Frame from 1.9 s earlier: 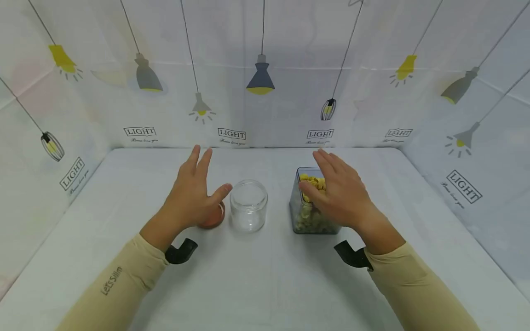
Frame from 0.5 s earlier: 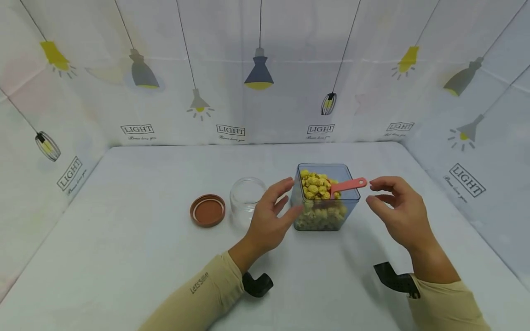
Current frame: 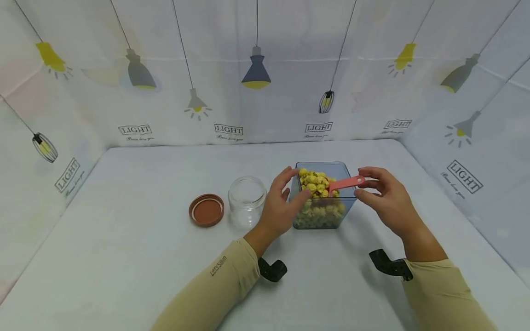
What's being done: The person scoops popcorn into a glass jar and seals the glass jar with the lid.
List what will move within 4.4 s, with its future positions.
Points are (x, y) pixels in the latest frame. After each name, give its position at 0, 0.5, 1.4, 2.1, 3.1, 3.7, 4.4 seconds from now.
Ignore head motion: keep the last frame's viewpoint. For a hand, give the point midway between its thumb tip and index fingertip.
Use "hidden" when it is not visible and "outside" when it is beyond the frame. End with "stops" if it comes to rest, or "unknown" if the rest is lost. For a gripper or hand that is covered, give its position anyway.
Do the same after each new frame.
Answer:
right hand: (362, 180) (357, 179) (352, 173) (345, 175) (355, 174) (362, 174) (365, 175)

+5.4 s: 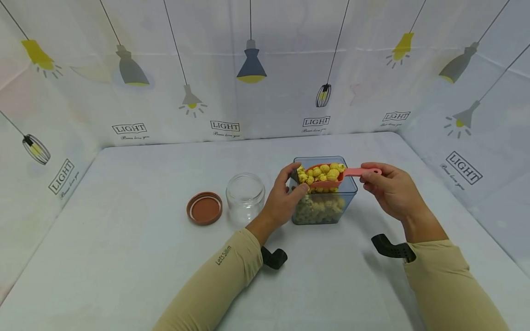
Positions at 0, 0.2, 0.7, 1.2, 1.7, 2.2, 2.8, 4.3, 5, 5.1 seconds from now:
pink plastic scoop: (341, 176) (342, 174) (341, 174) (346, 171) (351, 169) (351, 168) (339, 168) (293, 162) (283, 169) (282, 170)
left hand: (308, 172) (308, 172) (309, 172) (309, 172) (309, 173) (309, 170) (289, 164) (249, 186) stops
right hand: (365, 169) (367, 169) (365, 170) (372, 167) (377, 165) (379, 163) (367, 162) (324, 154) (310, 158) (309, 159)

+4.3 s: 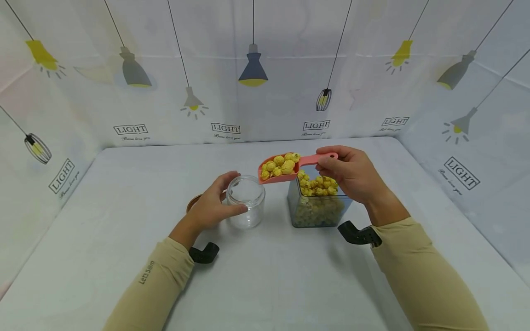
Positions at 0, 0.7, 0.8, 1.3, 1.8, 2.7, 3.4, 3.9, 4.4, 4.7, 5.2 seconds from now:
pink plastic scoop: (294, 165) (284, 171) (282, 172) (279, 173) (279, 173) (315, 170) (343, 172) (344, 173) (343, 172) (341, 172) (333, 174)
left hand: (250, 188) (252, 191) (252, 191) (252, 191) (252, 191) (251, 188) (273, 170) (311, 175) stops
right hand: (324, 156) (310, 161) (309, 162) (302, 162) (304, 162) (343, 161) (373, 166) (373, 168) (369, 166) (365, 164) (352, 165)

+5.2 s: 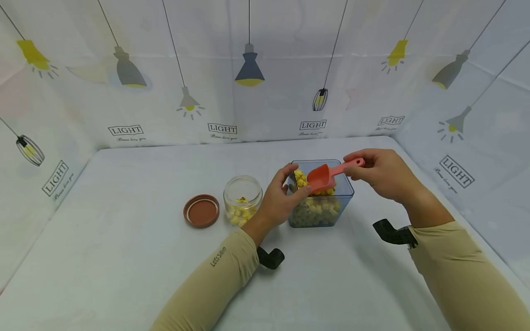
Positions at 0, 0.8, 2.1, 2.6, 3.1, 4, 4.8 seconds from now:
right hand: (349, 164) (344, 170) (336, 171) (336, 174) (341, 171) (338, 170) (345, 170)

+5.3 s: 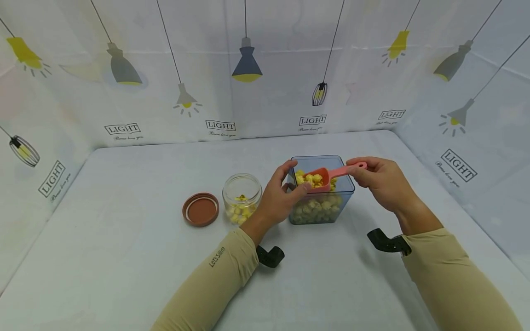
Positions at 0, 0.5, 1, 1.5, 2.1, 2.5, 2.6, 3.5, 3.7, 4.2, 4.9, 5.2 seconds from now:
pink plastic scoop: (330, 176) (326, 177) (325, 177) (329, 173) (332, 172) (336, 169) (337, 169) (341, 165) (339, 163) (327, 159) (307, 160) (297, 162)
left hand: (308, 172) (308, 172) (309, 172) (308, 172) (308, 172) (308, 172) (308, 171) (303, 165) (297, 162) (272, 154) (241, 170) (240, 180)
right hand: (352, 167) (347, 169) (346, 169) (351, 166) (355, 166) (360, 164) (361, 163) (369, 160) (368, 158) (359, 153) (338, 152) (327, 153)

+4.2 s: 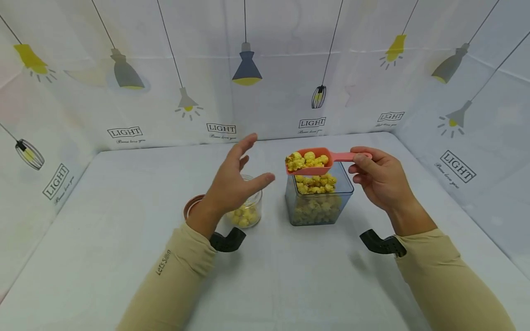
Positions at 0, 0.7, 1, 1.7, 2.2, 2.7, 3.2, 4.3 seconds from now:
pink plastic scoop: (326, 160) (306, 162) (296, 163) (279, 170) (273, 173) (269, 172) (269, 171) (298, 163)
left hand: (272, 156) (242, 171) (240, 181) (245, 188) stops
right hand: (357, 154) (336, 153) (325, 154) (305, 159) (294, 162) (290, 160) (289, 160) (326, 153)

